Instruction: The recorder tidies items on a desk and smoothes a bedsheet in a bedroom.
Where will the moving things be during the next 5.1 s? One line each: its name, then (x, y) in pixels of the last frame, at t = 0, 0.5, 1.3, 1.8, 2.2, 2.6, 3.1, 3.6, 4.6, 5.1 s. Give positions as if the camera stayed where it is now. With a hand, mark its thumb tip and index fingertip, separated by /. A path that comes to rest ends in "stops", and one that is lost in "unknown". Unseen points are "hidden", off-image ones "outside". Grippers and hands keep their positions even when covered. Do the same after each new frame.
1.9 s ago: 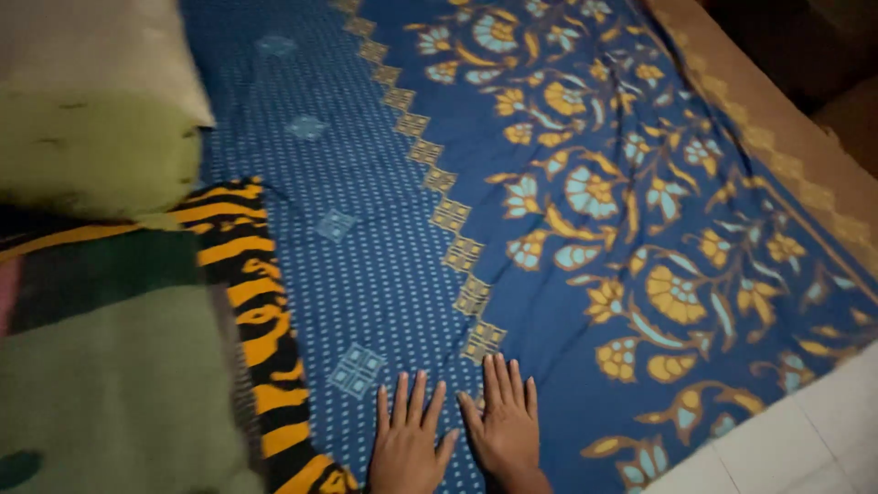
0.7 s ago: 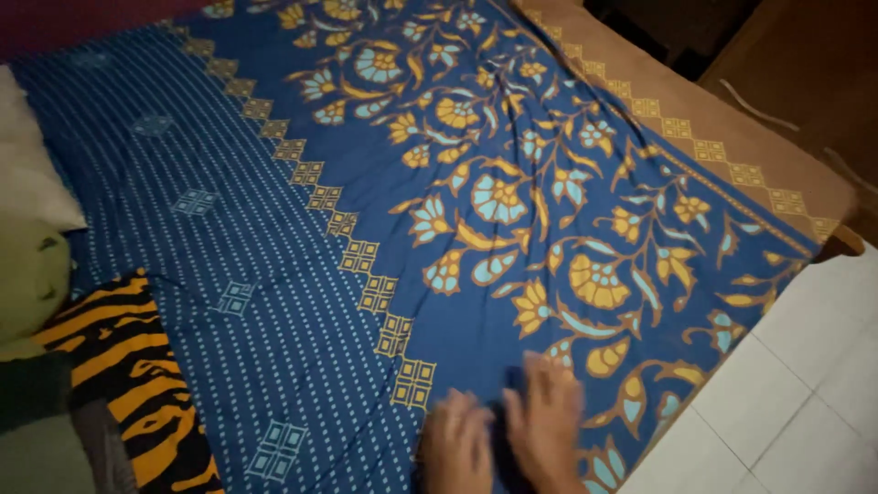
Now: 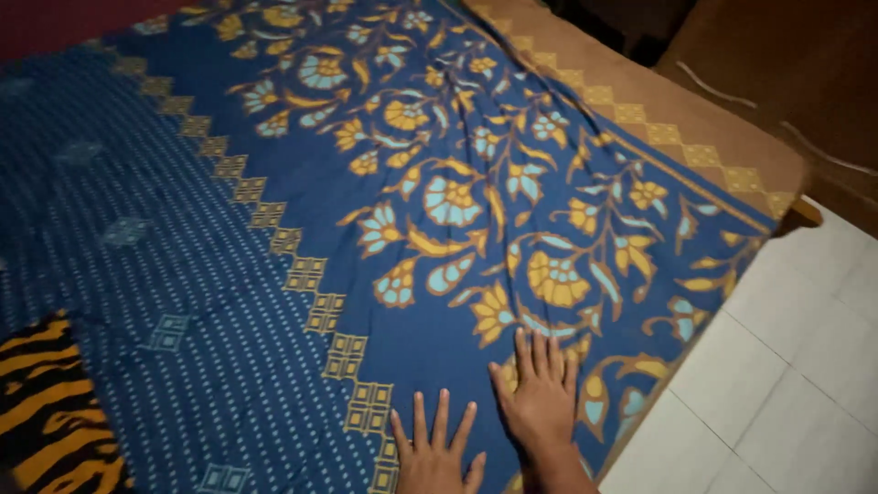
blue and brown floral bedsheet: (446, 203) (472, 207) (471, 216) (467, 216) (476, 214) (473, 219) (461, 224) (468, 227) (470, 236) (470, 241)
right hand: (494, 369)/(523, 331) (617, 370)/(642, 343) (386, 443)/(389, 389) (516, 376)/(541, 333) (636, 363)/(671, 337) (591, 358)/(617, 325) (555, 322)/(572, 285) (678, 306)/(716, 280) (697, 332)/(742, 314) (690, 335)/(742, 320)

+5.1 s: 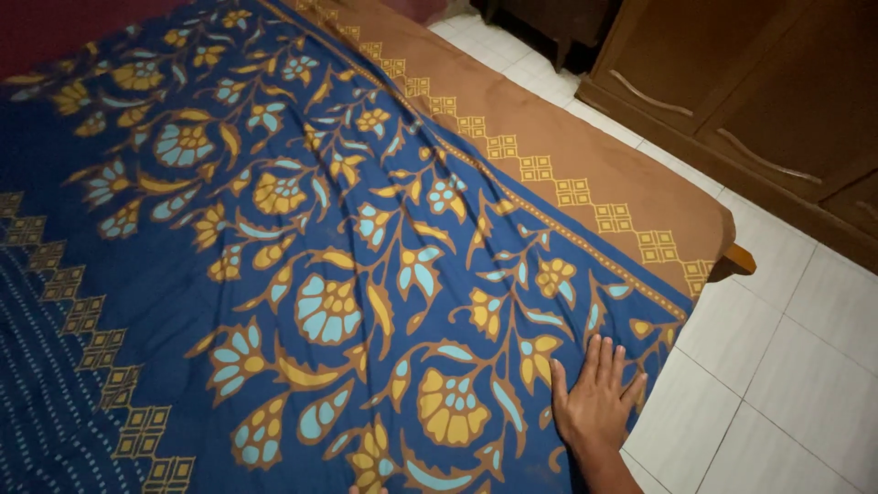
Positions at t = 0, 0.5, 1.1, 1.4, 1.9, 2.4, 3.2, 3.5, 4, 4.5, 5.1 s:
blue and brown floral bedsheet: (329, 305) (323, 298) (320, 293) (334, 284) (377, 269) (383, 263) (383, 262) (377, 264) (371, 263) (360, 257) (355, 244)
right hand: (556, 364)/(602, 339) (519, 370)/(521, 331) (508, 324)/(530, 281) (554, 297)/(581, 257) (634, 266)/(666, 233) (662, 254)/(676, 252) (650, 258)/(666, 262) (648, 262)/(659, 265) (657, 257)/(671, 253) (539, 306)/(539, 276) (581, 245)/(599, 209)

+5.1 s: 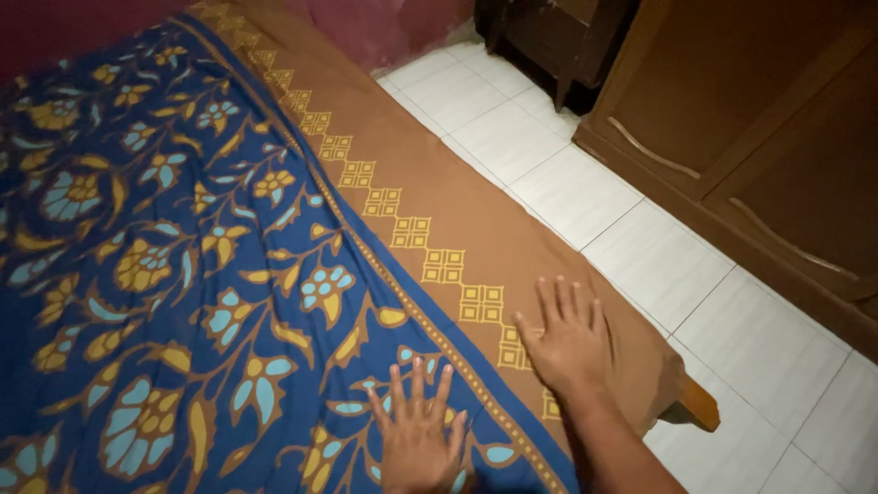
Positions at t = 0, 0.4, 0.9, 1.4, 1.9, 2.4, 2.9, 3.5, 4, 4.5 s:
blue and brown floral bedsheet: (247, 316) (221, 315) (205, 313) (197, 300) (193, 267) (186, 261) (203, 243) (194, 253) (186, 255) (201, 247)
left hand: (462, 414)/(445, 366) (451, 424)/(425, 377) (453, 423)/(423, 377) (453, 402)/(423, 366) (406, 369)/(393, 355) (371, 330)/(334, 302) (434, 282)/(400, 251) (453, 284)/(427, 249) (472, 291)/(450, 254) (457, 299)/(440, 263)
right hand: (517, 320)/(541, 279) (526, 316)/(554, 280) (519, 320)/(547, 284) (519, 307)/(544, 273) (383, 368)/(375, 326) (420, 275)/(422, 231) (495, 208)/(508, 221) (497, 213)/(505, 227) (479, 223)/(481, 219) (469, 306)/(472, 270)

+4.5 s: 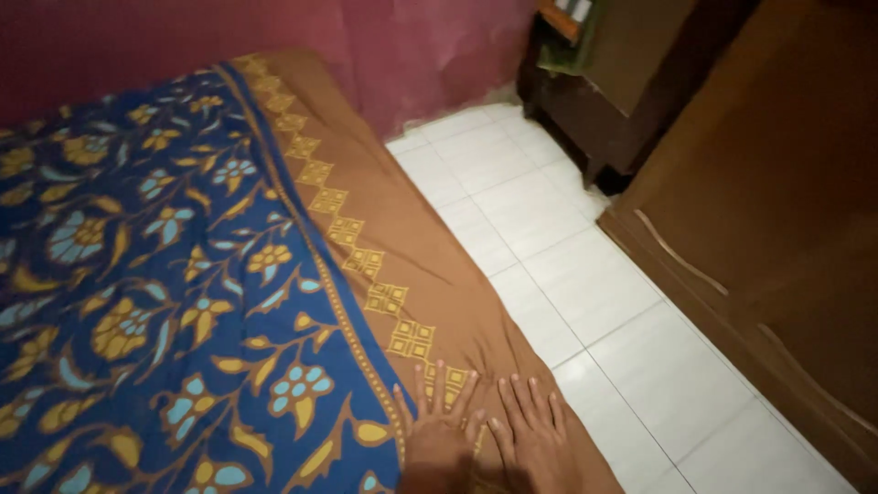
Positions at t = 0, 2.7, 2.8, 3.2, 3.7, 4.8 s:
blue and brown floral bedsheet: (219, 343) (631, 414) (631, 414) (631, 414) (631, 414) hidden

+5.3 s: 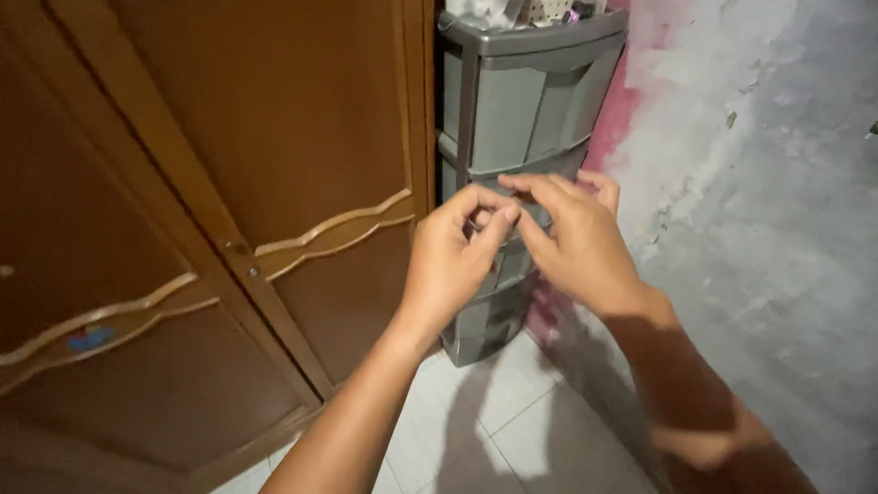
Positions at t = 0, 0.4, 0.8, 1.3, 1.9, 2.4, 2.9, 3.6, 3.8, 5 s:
white remote control: hidden outside outside outside (578, 146) (669, 304) outside outside outside outside
left hand: (512, 208)/(514, 212) (518, 111)/(518, 120) (496, 90)/(497, 101) (480, 82)/(486, 89) (561, 155)/(593, 163) (652, 288)/(698, 313) (848, 442)/outside outside outside outside
right hand: (516, 213)/(506, 182) (515, 76)/(517, 56) outside outside (571, 196)/(623, 152) (628, 329)/(689, 323) (810, 474)/outside outside outside outside

